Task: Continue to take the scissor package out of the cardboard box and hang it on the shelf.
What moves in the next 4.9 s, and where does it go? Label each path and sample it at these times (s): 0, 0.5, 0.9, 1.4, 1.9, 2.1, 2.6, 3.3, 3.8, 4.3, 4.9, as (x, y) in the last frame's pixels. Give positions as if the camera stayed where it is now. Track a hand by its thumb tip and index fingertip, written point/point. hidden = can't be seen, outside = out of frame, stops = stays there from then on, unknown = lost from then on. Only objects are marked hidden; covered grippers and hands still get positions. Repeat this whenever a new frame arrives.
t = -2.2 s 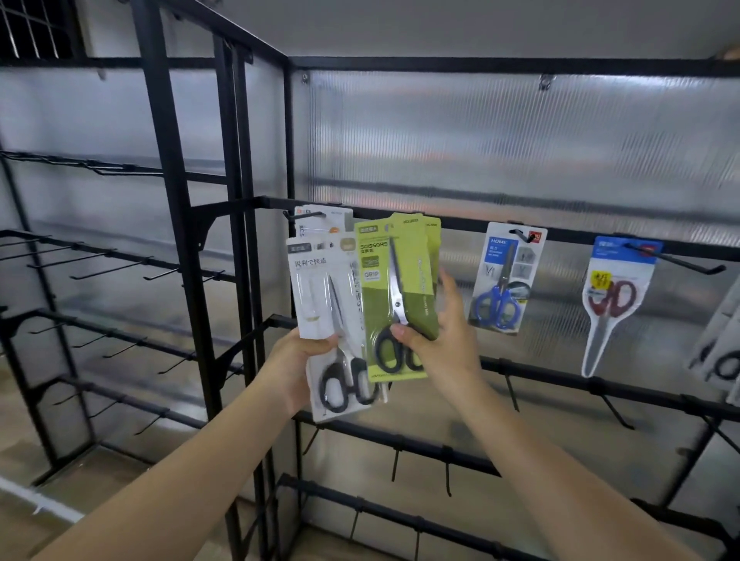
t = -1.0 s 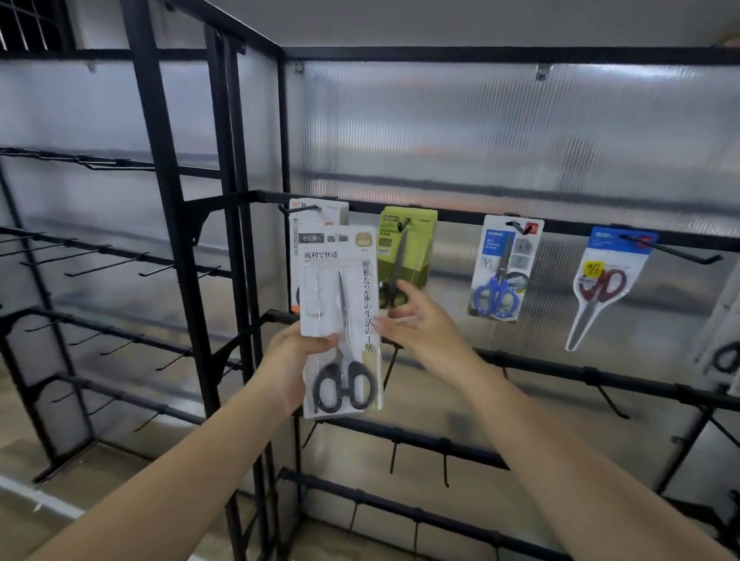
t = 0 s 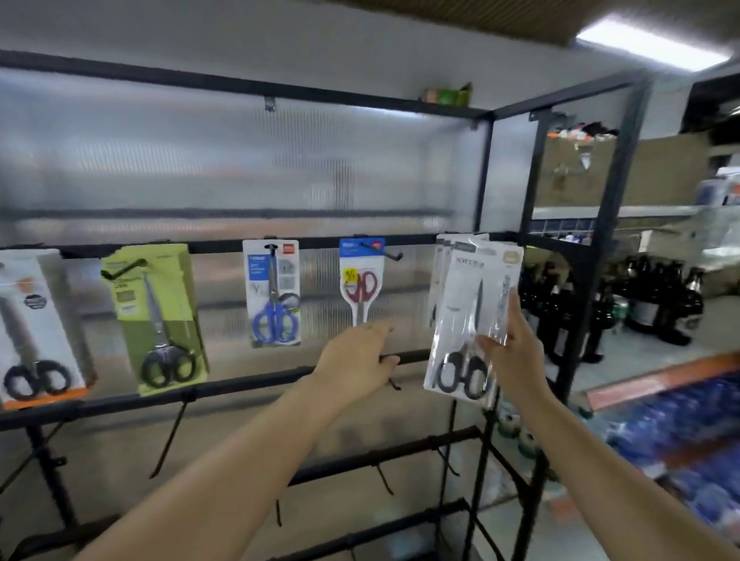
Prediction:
white scissor package with Japanese text: (473, 320) (525, 312) (503, 307) (472, 291) stops
white and orange scissor package: hidden hidden hidden hidden hidden hidden hidden hidden outside outside (349, 528)
left hand: (399, 348)/(394, 313) (453, 341)/(448, 312) (448, 341)/(445, 314) (409, 371)/(406, 355) (300, 546)/(299, 527) outside outside outside outside outside outside
right hand: (480, 337)/(514, 284) (539, 322)/(550, 275) (521, 310)/(522, 266) (457, 339)/(447, 319) (356, 504)/(345, 491) outside outside outside outside outside outside

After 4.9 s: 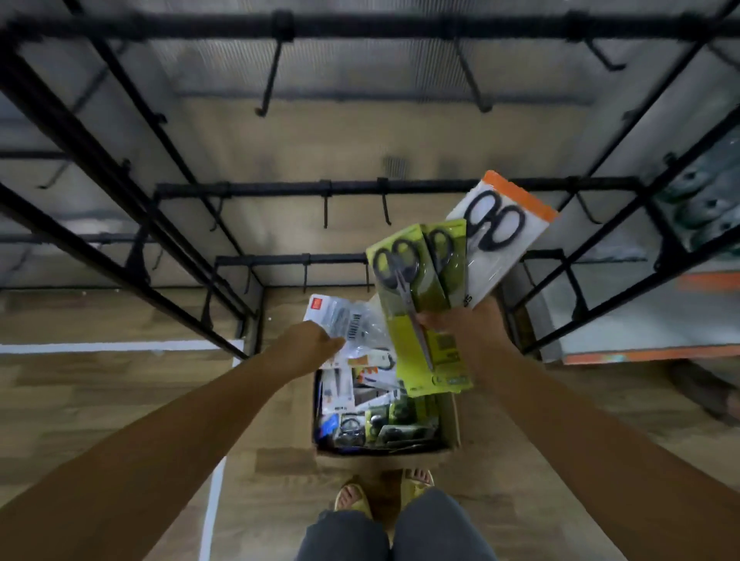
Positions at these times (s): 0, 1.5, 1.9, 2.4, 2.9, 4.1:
green scissor package: (447, 278) hidden hidden hidden hidden outside
white and orange scissor package: (495, 237) outside hidden hidden hidden outside
tapered blue and white scissor package: (349, 324) (448, 191) (334, 37) (290, 54) (339, 84) (27, 136)
left hand: (340, 337)/(328, 360) outside outside outside outside outside
right hand: (415, 321)/(426, 288) outside outside outside outside outside

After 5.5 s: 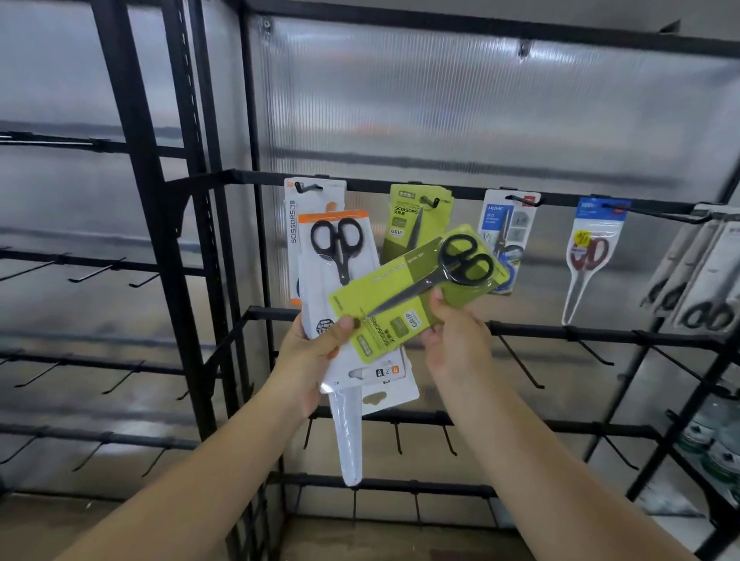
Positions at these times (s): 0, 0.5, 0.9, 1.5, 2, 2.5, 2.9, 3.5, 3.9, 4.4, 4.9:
green scissor package: (419, 294) (394, 331) (466, 262) (459, 272) (423, 246) stops
white and orange scissor package: (341, 289) (332, 282) (333, 285) (333, 288) (355, 321) (403, 336) (379, 309) (329, 309) (326, 262) (317, 270) (329, 266)
tapered blue and white scissor package: (347, 416) (292, 415) (308, 408) (307, 420) (284, 436) (326, 362) (336, 374) (237, 333) (210, 331) (197, 334) (211, 343)
white and orange scissor package: (391, 387) (337, 401) (353, 387) (350, 397) (338, 433) (355, 420) (373, 381) (281, 371) (257, 356) (247, 359) (259, 367)
left hand: (350, 322)/(349, 304) (329, 326)/(329, 306) (331, 309)/(329, 294) (330, 314)/(328, 298) (351, 359)/(347, 329) (349, 329)/(356, 328) (349, 328)/(346, 304) (261, 316)/(258, 296) (224, 314)/(219, 298) (211, 317)/(206, 301) (225, 321)/(217, 310)
right hand: (420, 294)/(429, 294) (438, 338)/(435, 282) (493, 302)/(517, 273) (475, 305)/(506, 287) (443, 278)/(458, 265) (455, 317)/(471, 303) (432, 343)/(434, 334) (368, 356)/(369, 325) (338, 316)/(361, 275) (324, 323)/(352, 279) (344, 295)/(356, 261)

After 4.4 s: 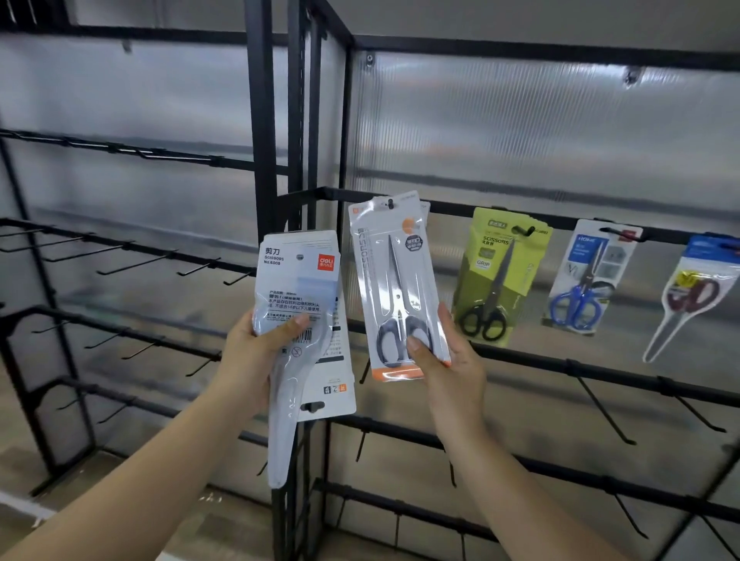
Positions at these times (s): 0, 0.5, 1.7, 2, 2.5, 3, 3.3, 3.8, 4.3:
white and orange scissor package: (397, 287) (412, 285) (396, 257) stops
tapered blue and white scissor package: (294, 335) (303, 345) (387, 358) (444, 361) (588, 366) (659, 396) outside outside (713, 301)
white and orange scissor package: (334, 364) (343, 374) (415, 405) (459, 420) (553, 342) (633, 437) (719, 411) outside (732, 329)
left hand: (308, 321)/(303, 306) (317, 326)/(311, 315) (409, 361)/(409, 333) (463, 361)/(461, 336) (603, 414)/(563, 329) (649, 380)/(666, 376) (733, 372)/outside (731, 348)/outside (696, 334)/(734, 307)
right hand: (406, 340)/(436, 300) (434, 316)/(448, 283) (419, 326)/(444, 321) (484, 316)/(504, 324) (597, 316)/(601, 315) (667, 338)/(720, 314) outside outside outside

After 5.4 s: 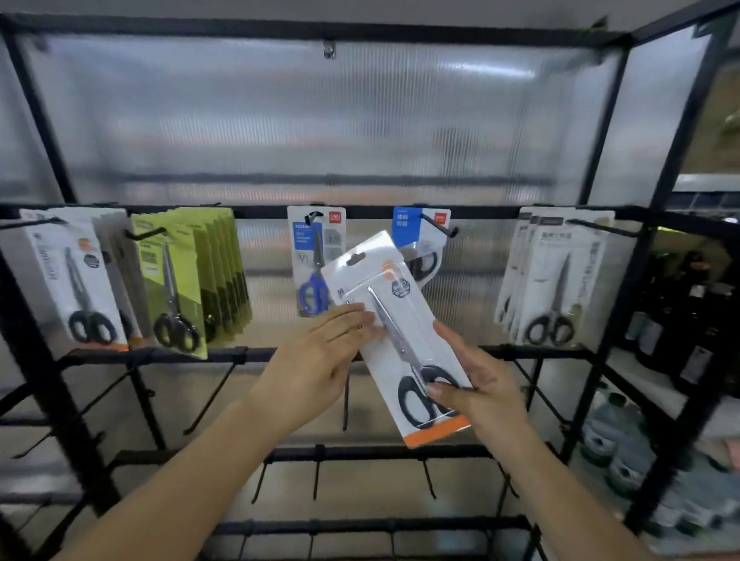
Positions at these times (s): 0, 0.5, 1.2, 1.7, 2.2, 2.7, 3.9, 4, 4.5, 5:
white and orange scissor package: (400, 339) (540, 363) (253, 356) (41, 320) (72, 324) (93, 285) stops
left hand: (347, 355)/(374, 330) (422, 373)/(451, 350) (132, 404)/(164, 380) outside outside (7, 326)/(43, 304) outside outside outside outside
right hand: (427, 391)/(432, 328) (569, 436)/(584, 360) (259, 423)/(255, 358) outside outside/(25, 305) (43, 330)/(66, 305) unknown

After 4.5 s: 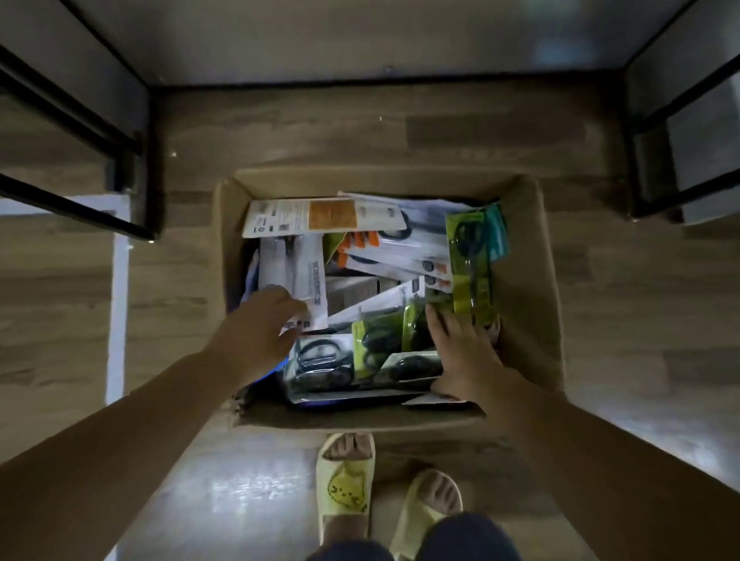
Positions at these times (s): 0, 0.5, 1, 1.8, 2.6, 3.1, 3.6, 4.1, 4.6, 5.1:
bunch of assorted scissor packages: (376, 361) (369, 359) (377, 375) (413, 403) hidden hidden hidden hidden hidden hidden
left hand: (298, 326)/(307, 308) (304, 328)/(309, 307) (306, 326)/(313, 306) (236, 391)/(249, 366) unknown
right hand: (427, 381)/(428, 299) (416, 372)/(403, 301) (415, 381)/(391, 343) (444, 371)/(415, 318) unknown

